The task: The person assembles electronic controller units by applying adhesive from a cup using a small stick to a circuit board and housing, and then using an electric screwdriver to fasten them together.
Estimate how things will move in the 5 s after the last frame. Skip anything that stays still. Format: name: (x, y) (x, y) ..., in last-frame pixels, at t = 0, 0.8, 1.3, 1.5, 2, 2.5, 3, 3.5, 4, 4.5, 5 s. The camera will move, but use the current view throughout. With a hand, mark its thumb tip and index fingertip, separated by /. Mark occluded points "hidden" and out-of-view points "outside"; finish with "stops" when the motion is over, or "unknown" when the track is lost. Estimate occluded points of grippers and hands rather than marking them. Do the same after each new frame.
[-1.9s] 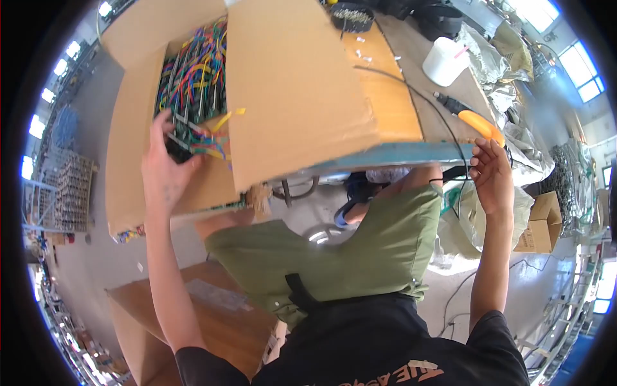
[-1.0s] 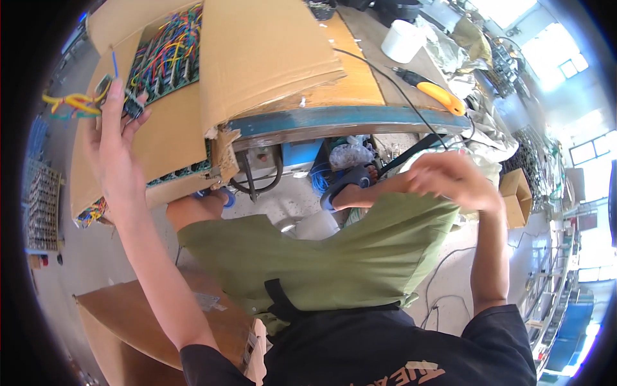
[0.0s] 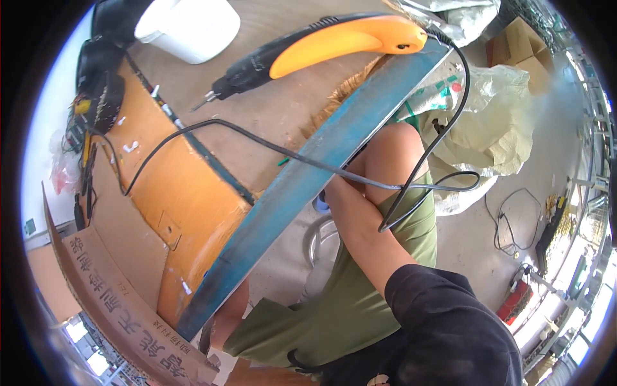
green circuit board with metal heat sink and colored wires: hidden hidden (149, 356) (148, 360) (159, 379) (323, 355) (308, 318) (302, 313) (298, 318) (291, 283) (267, 272)
green circuit board with metal heat sink and colored wires: hidden hidden hidden hidden hidden (312, 382) (288, 336) (280, 324) (284, 326) (202, 305) (115, 260)
left hand: (157, 379)/(147, 372) (148, 378)/(141, 365) (146, 368)/(139, 351) (148, 375)/(140, 354) outside/(149, 371) (350, 367)/(304, 362) (320, 333)/(261, 323) (272, 310)/(283, 301) (259, 301)/(281, 310) (172, 277)/(202, 287) (241, 325)/(167, 287)
right hand: (305, 146)/(317, 154) (301, 156)/(304, 162) (289, 231)/(291, 221) (283, 250)/(282, 237) (287, 264)/(286, 254) (335, 335)/(319, 321) (318, 329)/(304, 306) (291, 298)/(313, 298) (282, 311)/(299, 307) (276, 243)/(276, 269) (243, 282)/(287, 263)

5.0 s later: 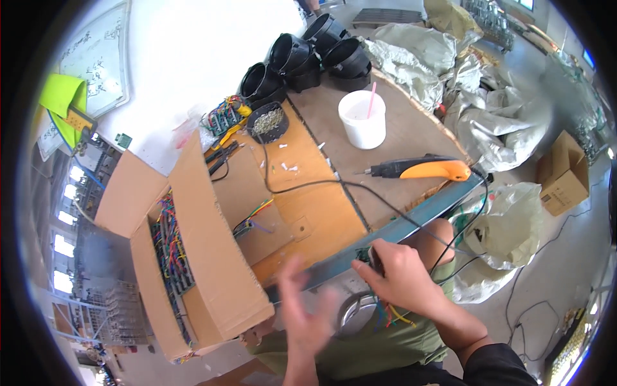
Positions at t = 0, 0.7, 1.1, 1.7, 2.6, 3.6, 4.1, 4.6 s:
green circuit board with metal heat sink and colored wires: (370, 262) (334, 243) (333, 236) (328, 206) (318, 213) (343, 156) (340, 186) (329, 195)
small pink adhesive spoon: (371, 99) (370, 108) (361, 107) (381, 94) (366, 106) (377, 139) (376, 183) (366, 195)
left hand: (336, 293)/(293, 257) (362, 265)/(323, 214) (360, 253)/(324, 214) (361, 223)/(325, 183) (350, 230)/(319, 196) (372, 178)/(344, 135) (369, 215)/(341, 158) (358, 223)/(327, 168)
right hand: (357, 263)/(380, 262) (360, 84)/(372, 80) (357, 95)/(363, 93) (405, 83)/(402, 88) (363, 95)/(370, 95) (408, 120)/(402, 127) (402, 158)/(399, 160) (394, 172)/(392, 176)

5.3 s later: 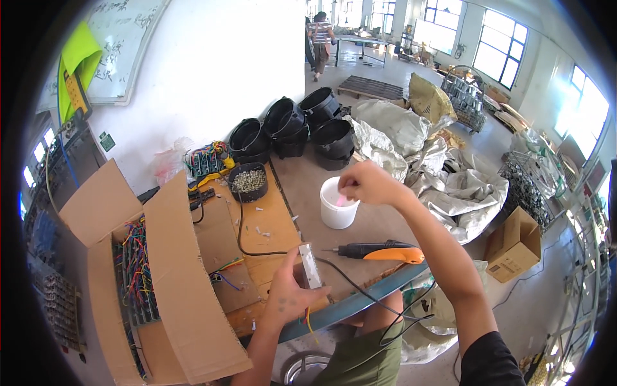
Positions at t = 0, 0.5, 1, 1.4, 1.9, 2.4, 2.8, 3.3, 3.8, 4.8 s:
green circuit board with metal heat sink and colored wires: (309, 266) (323, 240) (322, 250) (314, 249) (331, 228) (326, 268) (318, 278) (316, 285) (311, 280) (300, 292)
small pink adhesive spoon: (342, 198) (368, 185) (347, 192) (358, 183) (364, 201) (350, 247) (347, 284) (338, 262) (339, 288) (336, 274)
left hand: (329, 290)/(313, 251) (345, 260)/(327, 226) (346, 271)/(328, 238) (338, 270)/(319, 233) (352, 249)/(334, 218) (345, 295)/(328, 251) (338, 304)/(319, 256) (334, 310)/(319, 268) (333, 305)/(311, 259) (326, 313)/(305, 271)
right hand: (346, 189)/(344, 188) (391, 179)/(387, 182) (345, 184)/(349, 181) (373, 167)/(375, 174) (392, 194)/(388, 193) (374, 240)/(373, 239) (371, 271)/(369, 270) (364, 256)/(362, 255) (366, 278)/(365, 280) (356, 269)/(354, 268)

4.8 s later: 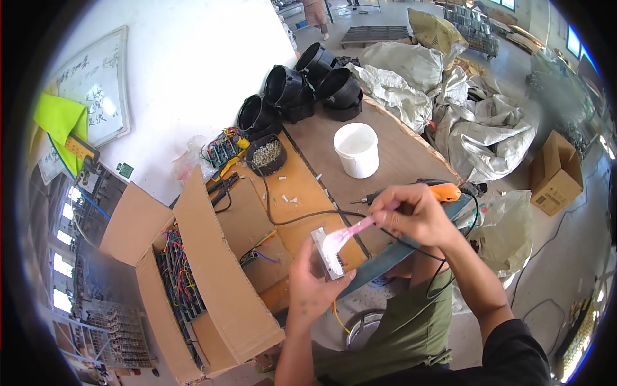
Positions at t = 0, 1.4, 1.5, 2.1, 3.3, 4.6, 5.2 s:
green circuit board with metal heat sink and colored wires: (327, 254) (328, 254) (330, 254) (318, 297) (335, 301) (350, 319) (380, 301)
small pink adhesive spoon: (357, 228) (370, 134) (370, 134) (368, 138) stops
left hand: (357, 272)/(329, 230) (353, 271)/(326, 235) (356, 272)/(329, 235) (342, 311)/(319, 274) (364, 312)/(326, 286) (348, 344)/(338, 314) (349, 321)/(355, 319)
right hand: (377, 218)/(376, 218) (379, 121)/(389, 114) (382, 122)/(394, 113) (477, 272)/(479, 271) (478, 302)/(482, 301) (363, 339)/(340, 295) (402, 329)/(357, 288)

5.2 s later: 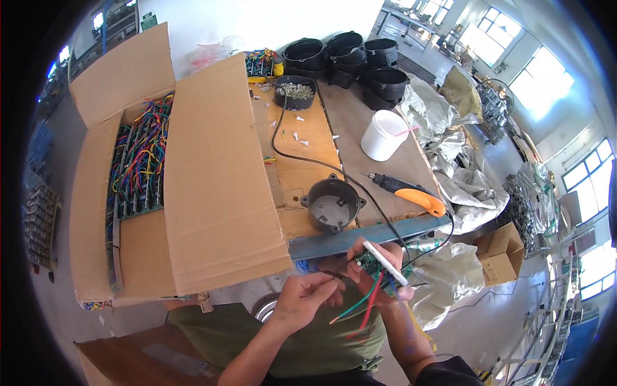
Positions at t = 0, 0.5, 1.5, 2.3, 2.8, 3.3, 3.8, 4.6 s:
green circuit board with metal heat sink and colored wires: (381, 265) (368, 265) (402, 249) (397, 216) (346, 185) hidden hidden (338, 203)
round black controller housing: (333, 204) (333, 204) (333, 204) (330, 212) (336, 207) (316, 200) (320, 210) (338, 202)
left hand: (330, 281)/(332, 282) (354, 305)/(342, 299) (328, 303)/(316, 279) (326, 241)/(303, 188) (344, 235)/(305, 178) (341, 235)/(303, 178) (341, 239)/(302, 183) (291, 219)/(289, 212)
right hand: (400, 297)/(354, 247) (376, 294)/(352, 246) (422, 270)/(386, 234) (404, 226)/(390, 219) (372, 186)/(366, 175) (332, 216)/(328, 215) (344, 179)/(351, 174) (303, 89)/(302, 86)

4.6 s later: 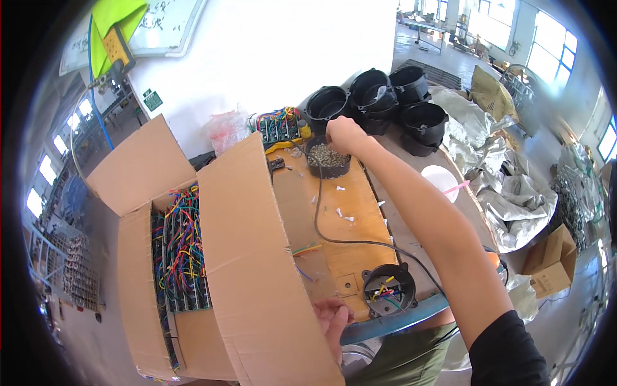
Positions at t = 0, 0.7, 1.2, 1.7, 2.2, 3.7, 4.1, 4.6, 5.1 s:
orange and black electric screwdriver: (493, 261) (493, 261) (463, 251) (465, 246) (458, 244) (480, 240) (489, 315) (508, 349) (504, 353)
left hand: (341, 311)/(338, 304) (372, 338)/(394, 339) outside outside outside unknown
right hand: (333, 147)/(332, 143) (396, 319)/(403, 307) (462, 228)/(440, 245) (458, 225)/(443, 242) (458, 221)/(444, 242) (479, 220)/(464, 237) (515, 281)/(505, 266) (537, 334)/(527, 302) (507, 337)/(502, 313)

